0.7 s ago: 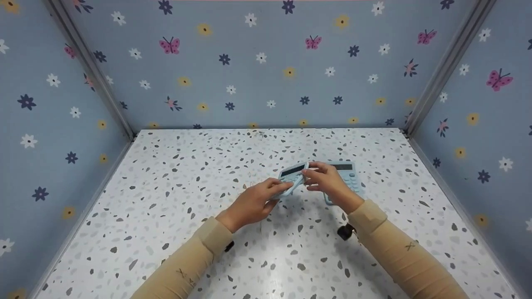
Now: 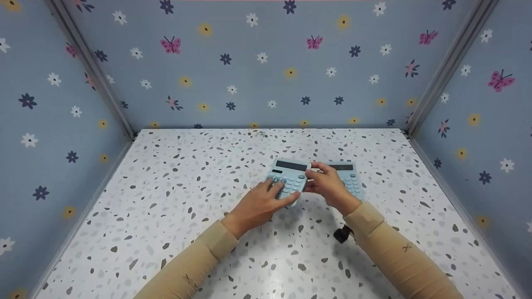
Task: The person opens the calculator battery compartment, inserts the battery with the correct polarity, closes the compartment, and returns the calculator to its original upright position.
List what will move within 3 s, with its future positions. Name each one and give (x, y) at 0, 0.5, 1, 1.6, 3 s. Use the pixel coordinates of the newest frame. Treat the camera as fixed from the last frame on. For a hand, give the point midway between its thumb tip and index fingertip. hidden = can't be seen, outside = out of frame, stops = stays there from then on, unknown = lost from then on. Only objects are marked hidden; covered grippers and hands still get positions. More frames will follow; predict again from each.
left hand: (283, 194) (281, 191) (272, 187) stops

